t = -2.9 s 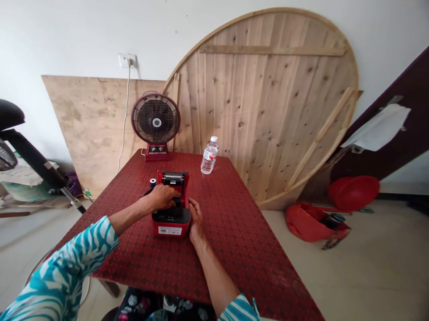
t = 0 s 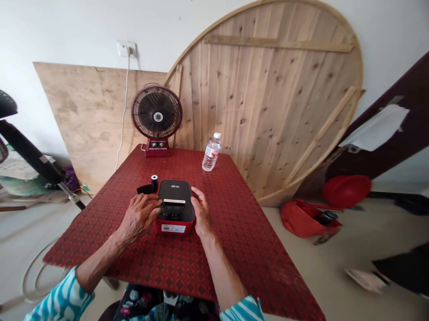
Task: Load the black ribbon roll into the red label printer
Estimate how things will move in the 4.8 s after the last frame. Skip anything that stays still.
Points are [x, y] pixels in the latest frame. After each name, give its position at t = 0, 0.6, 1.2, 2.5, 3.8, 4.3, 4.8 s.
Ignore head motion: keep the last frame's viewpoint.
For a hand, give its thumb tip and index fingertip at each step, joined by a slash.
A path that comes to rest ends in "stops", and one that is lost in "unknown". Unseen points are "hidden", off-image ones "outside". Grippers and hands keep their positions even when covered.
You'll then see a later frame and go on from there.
black ribbon roll with white core: hidden hidden hidden hidden hidden [177, 193] [128, 173]
left hand: [159, 209]/[164, 203] [148, 180]/[147, 182] [159, 205]/[162, 194] [159, 206]/[162, 196] [174, 201]/[180, 199] [175, 199]/[182, 193] [133, 174]/[129, 165]
right hand: [192, 196]/[192, 188] [194, 199]/[191, 195] [193, 199]/[190, 196] [194, 202]/[192, 198] [193, 199]/[189, 193] stops

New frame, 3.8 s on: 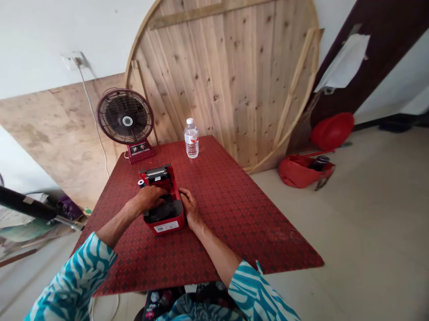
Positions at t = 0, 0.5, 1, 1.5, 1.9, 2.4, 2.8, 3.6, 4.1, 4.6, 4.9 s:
black ribbon roll with white core: hidden [164, 193] [111, 190] [126, 199] stops
black ribbon roll with white core: [141, 185] [141, 185] [141, 185] [141, 185] [142, 184] [149, 193] [164, 194] [163, 197] [163, 197] hidden hidden
left hand: [164, 202]/[170, 198] [164, 200]/[169, 192] [115, 190]/[112, 182] [131, 187]/[131, 179] [142, 185]/[143, 182] [148, 196]/[148, 186] [164, 198]/[168, 193] [159, 209]/[163, 207] [163, 214]/[164, 217] [165, 223]/[170, 220] [166, 225]/[171, 221]

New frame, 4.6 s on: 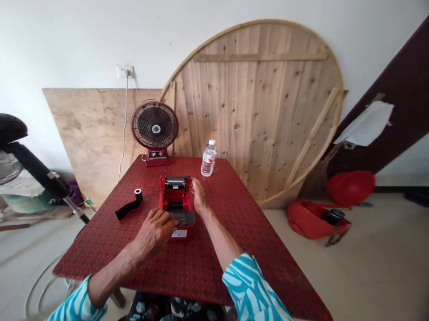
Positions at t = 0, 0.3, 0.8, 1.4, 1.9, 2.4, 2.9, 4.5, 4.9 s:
left hand: [176, 226]/[180, 225] [176, 229]/[180, 227] [161, 216]/[165, 209] [162, 213]/[162, 205] [161, 213]/[161, 204] [160, 214]/[163, 204] [167, 204]/[171, 198] [148, 189]/[149, 183] [140, 200]/[142, 196]

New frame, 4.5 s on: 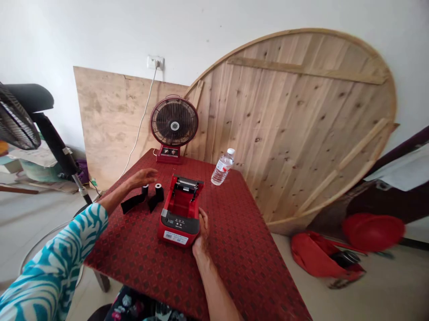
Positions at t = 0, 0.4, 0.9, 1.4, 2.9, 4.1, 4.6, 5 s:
black ribbon roll with white core: [145, 190] [144, 189] [176, 201] hidden hidden hidden hidden hidden
left hand: [155, 184]/[157, 178] [145, 193]/[148, 190] [173, 207]/[179, 195] [178, 210]/[184, 210] [175, 232]/[179, 234] [164, 208]/[163, 205] stops

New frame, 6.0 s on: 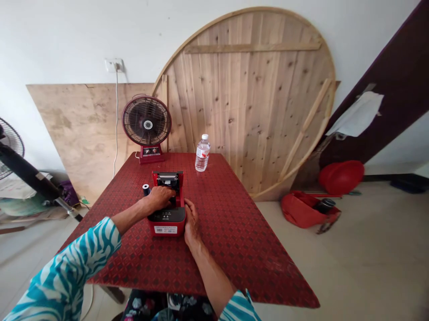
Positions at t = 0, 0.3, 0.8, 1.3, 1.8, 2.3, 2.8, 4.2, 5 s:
black ribbon roll with white core: [168, 198] [168, 198] [168, 198] [132, 174] [138, 189] stops
black ribbon roll with white core: [146, 190] [146, 190] [146, 190] [146, 190] [146, 190] [139, 183] [164, 197] hidden [168, 201]
left hand: [169, 203]/[175, 199] [167, 202]/[173, 200] [164, 204]/[172, 198] [133, 178]/[131, 172] [140, 187]/[144, 179] [139, 187]/[140, 182] [163, 201]/[168, 194] [164, 202]/[170, 199] [149, 209]/[152, 203]

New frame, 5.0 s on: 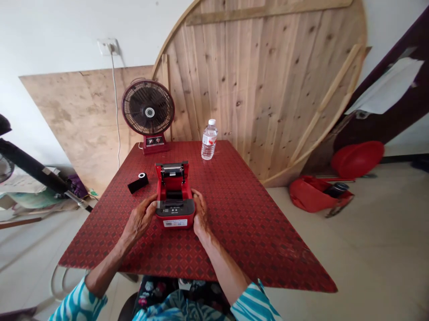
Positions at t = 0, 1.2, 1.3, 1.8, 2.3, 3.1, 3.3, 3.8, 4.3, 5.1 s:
left hand: [155, 201]/[158, 195] [170, 209]/[173, 212] [170, 211]/[173, 212] [169, 219]/[175, 213] [164, 213]/[161, 198] [159, 205]/[161, 192] [159, 205]/[161, 192] [159, 205]/[162, 192] [158, 205]/[161, 192] [175, 199]/[180, 196]
right hand: [195, 195]/[190, 191] [196, 193]/[192, 190] [198, 192]/[194, 188] [194, 170]/[187, 174] [192, 190]/[192, 185] [196, 195]/[193, 190] [196, 195]/[193, 191] [196, 196]/[194, 191] [196, 196]/[191, 191] [195, 196]/[190, 190]

